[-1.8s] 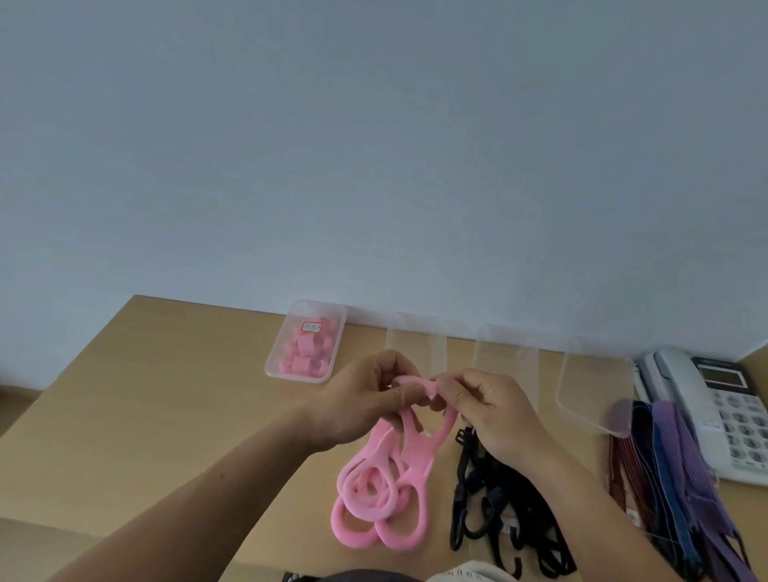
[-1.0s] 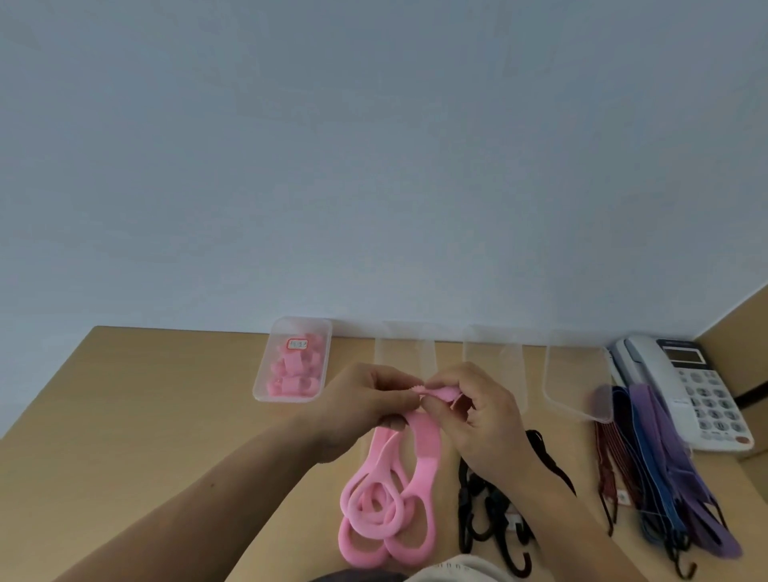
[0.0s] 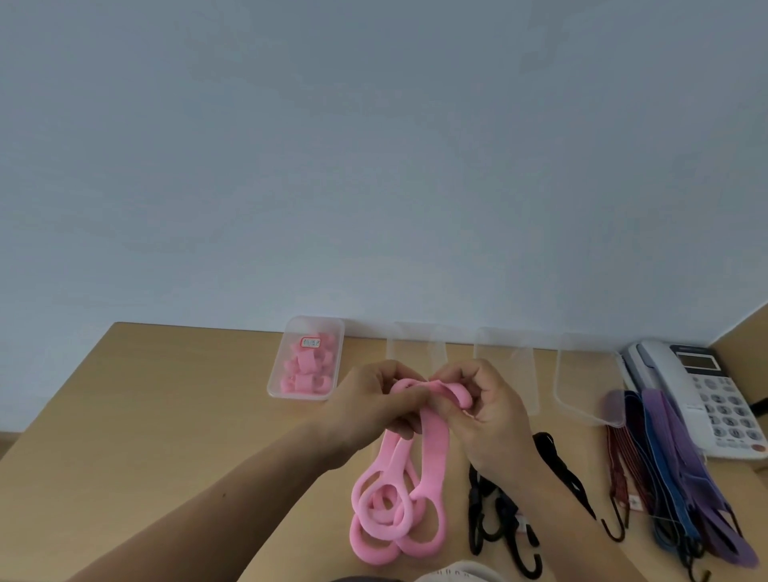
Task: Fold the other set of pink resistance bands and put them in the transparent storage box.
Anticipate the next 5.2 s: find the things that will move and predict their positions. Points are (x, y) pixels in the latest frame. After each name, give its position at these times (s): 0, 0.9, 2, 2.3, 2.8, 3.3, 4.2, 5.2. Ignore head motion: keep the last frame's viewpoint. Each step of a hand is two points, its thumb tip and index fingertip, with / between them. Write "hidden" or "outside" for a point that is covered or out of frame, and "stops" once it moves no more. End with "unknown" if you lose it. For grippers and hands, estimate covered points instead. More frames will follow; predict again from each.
pink resistance band: (436, 442) (441, 427) (441, 414) (443, 417) (437, 413) (435, 419) (434, 418) (429, 419)
left hand: (431, 393)/(425, 397) (441, 384)/(436, 377) (446, 393)/(441, 377) (446, 375)/(444, 377) (443, 384)/(440, 371) (447, 377)/(440, 376) (432, 391)/(424, 368) (429, 398)/(421, 371)
right hand: (426, 392)/(440, 379) (441, 377)/(448, 368) (449, 388)/(456, 361) (447, 388)/(456, 363) (446, 395)/(452, 367) (442, 382)/(460, 365) (440, 381)/(443, 370) (438, 387)/(436, 380)

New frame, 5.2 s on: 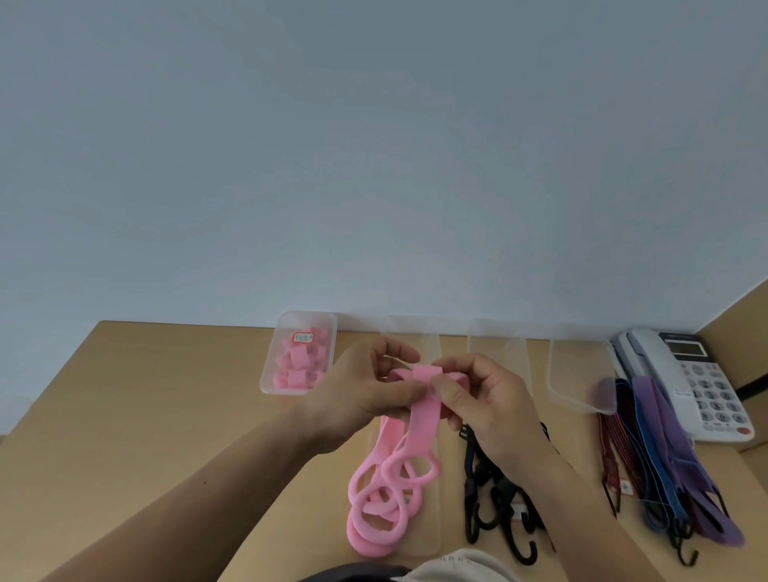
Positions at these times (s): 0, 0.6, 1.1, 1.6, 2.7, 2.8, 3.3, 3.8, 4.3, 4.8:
pink resistance band: (425, 413) (427, 415) (429, 397) (433, 396) (432, 404) (429, 401) (426, 394) (429, 394) (432, 395) (447, 383)
left hand: (425, 391)/(416, 365) (429, 383)/(428, 379) (426, 395)/(423, 364) (426, 396)/(418, 384) (432, 389)/(425, 378) (423, 380)/(422, 393) (423, 399)/(420, 374) (424, 405)/(422, 389) (426, 408)/(429, 382) (429, 395)/(429, 372)
right hand: (434, 380)/(431, 373) (430, 396)/(437, 369) (433, 369)/(435, 376) (426, 390)/(440, 369) (428, 388)/(434, 370) (420, 395)/(432, 367) (432, 371)/(425, 379) (429, 400)/(433, 373) (435, 388)/(440, 365) (451, 376)/(454, 370)

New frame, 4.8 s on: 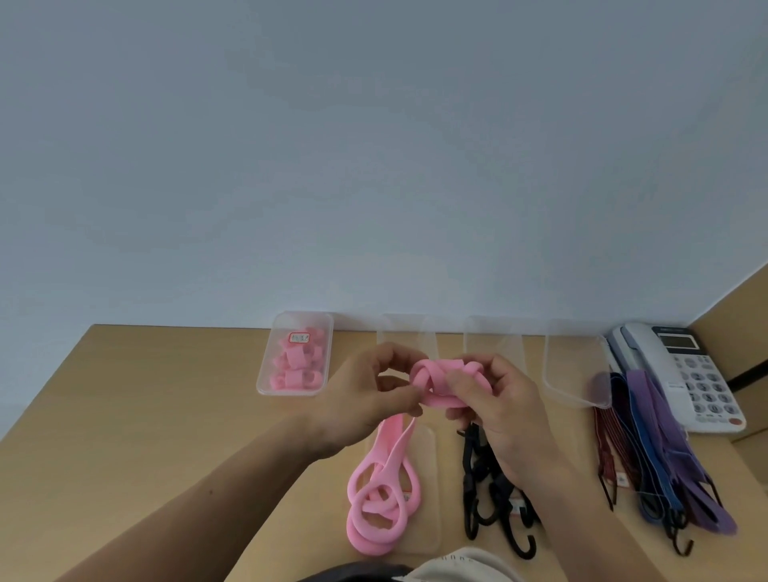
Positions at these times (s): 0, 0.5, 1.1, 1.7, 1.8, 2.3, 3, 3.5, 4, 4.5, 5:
pink resistance band: (444, 380) (438, 378) (403, 380) (375, 387) (383, 384) (408, 339) (400, 342) (405, 344) (408, 339) (406, 334) (404, 341)
left hand: (426, 393)/(426, 369) (423, 379)/(415, 360) (395, 368)/(399, 364) (374, 370)/(381, 375) (381, 365)/(388, 373) (379, 322)/(372, 314) (381, 339)/(374, 319) (384, 357)/(391, 348) (391, 347)/(394, 347) (390, 342)/(396, 341) (372, 432)/(381, 424)
right hand: (448, 373)/(451, 367) (442, 368)/(447, 364) (404, 384)/(417, 370) (368, 410)/(374, 371) (380, 404)/(386, 371) (416, 355)/(419, 334) (414, 353)/(417, 342) (416, 354)/(416, 342) (417, 356)/(415, 342) (421, 361)/(415, 339) (405, 432)/(408, 435)

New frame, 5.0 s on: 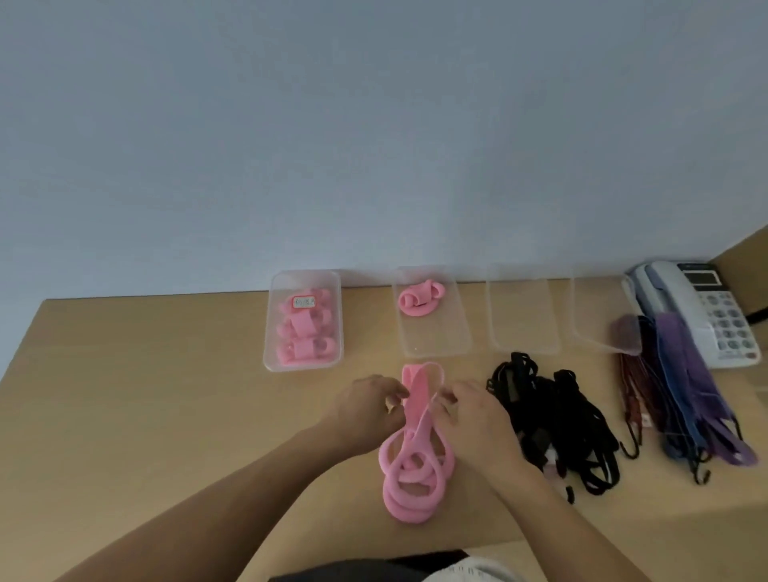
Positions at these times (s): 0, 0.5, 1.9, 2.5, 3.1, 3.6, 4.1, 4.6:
pink resistance band: (416, 434) (418, 439) (427, 387) (442, 401) (453, 401) (444, 393) (445, 400) (445, 402)
left hand: (403, 404)/(409, 392) (413, 440)/(417, 423) (427, 332)/(436, 340) (463, 324)/(453, 359) (464, 358)/(464, 357) (457, 358)/(461, 351) (460, 357)/(440, 357) (459, 364)/(448, 363)
right hand: (437, 400)/(440, 403) (426, 460)/(437, 456) (515, 299)/(480, 318) (461, 341)/(459, 325) (463, 345)/(460, 335) (465, 350)/(455, 341) (466, 356)/(456, 347) (465, 369)/(463, 353)

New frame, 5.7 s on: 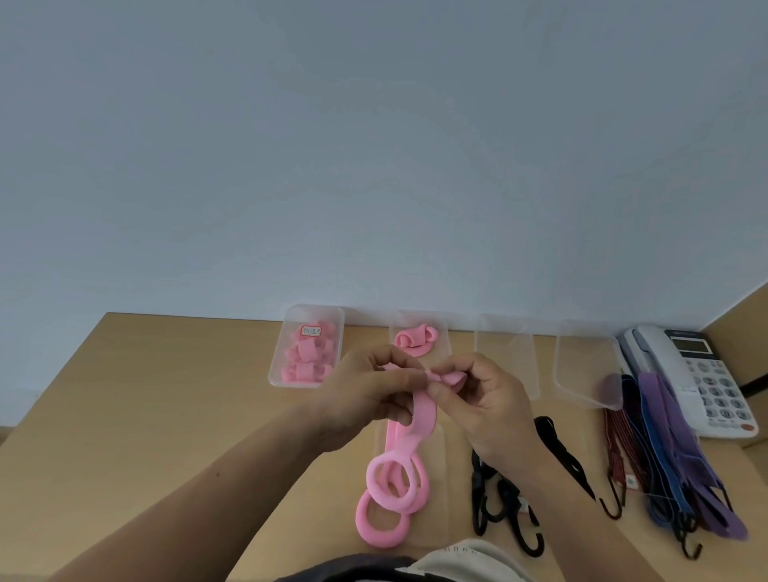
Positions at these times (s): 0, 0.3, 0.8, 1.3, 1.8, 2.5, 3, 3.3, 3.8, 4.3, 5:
pink resistance band: (418, 426) (416, 421) (418, 420) (415, 419) (422, 408) (429, 412) (435, 417) (437, 404) (431, 404) stops
left hand: (426, 380)/(421, 379) (424, 383)/(420, 374) (425, 388)/(414, 377) (427, 374)/(420, 369) (430, 384)/(421, 361) (435, 377)/(428, 367) (435, 390)/(427, 366) (438, 388)/(427, 375) (431, 375)/(430, 359) (428, 387)/(426, 377) (426, 388)/(423, 366)
right hand: (426, 386)/(430, 371) (425, 383)/(428, 369) (426, 382)/(430, 365) (422, 386)/(430, 362) (432, 372)/(433, 364) (438, 384)/(440, 363) (440, 372)/(441, 363) (436, 382)/(441, 361) (438, 364)/(439, 357) (434, 369)/(435, 354) (436, 370)/(435, 373)

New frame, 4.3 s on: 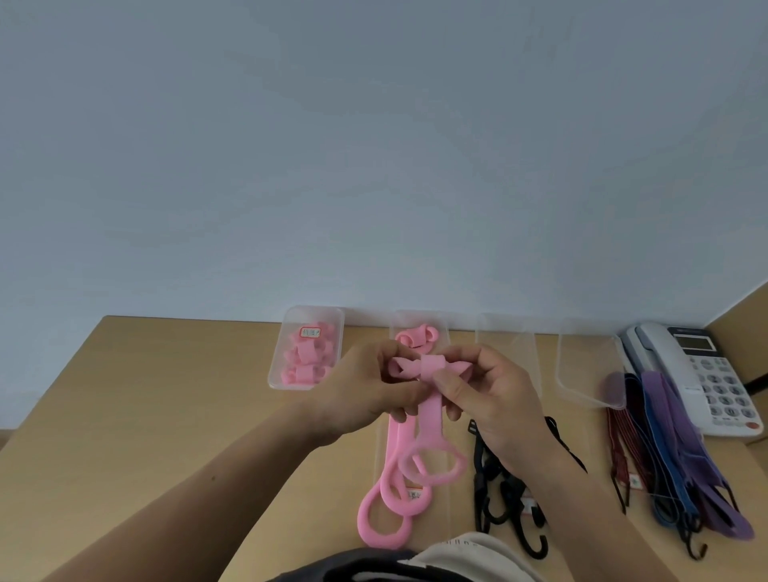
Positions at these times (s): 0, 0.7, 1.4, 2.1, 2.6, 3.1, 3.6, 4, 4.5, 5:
pink resistance band: (430, 406) (428, 406) (431, 407) (432, 400) (434, 396) (432, 386) (439, 381) (432, 381) (436, 370) (412, 369)
left hand: (428, 390)/(427, 380) (427, 391)/(424, 369) (427, 379)/(422, 376) (430, 394)/(424, 374) (428, 379)/(421, 377) (429, 395)/(430, 365) (427, 376)/(431, 372) (434, 390)/(436, 362) (423, 376)/(417, 366) (408, 372)/(403, 350)
right hand: (434, 372)/(436, 357) (436, 373)/(436, 376) (428, 396)/(435, 364) (438, 372)/(428, 377) (427, 394)/(430, 365) (438, 372)/(430, 366) (425, 396)/(437, 363) (438, 369)/(445, 356) (431, 369)/(439, 357) (412, 361)/(416, 359)

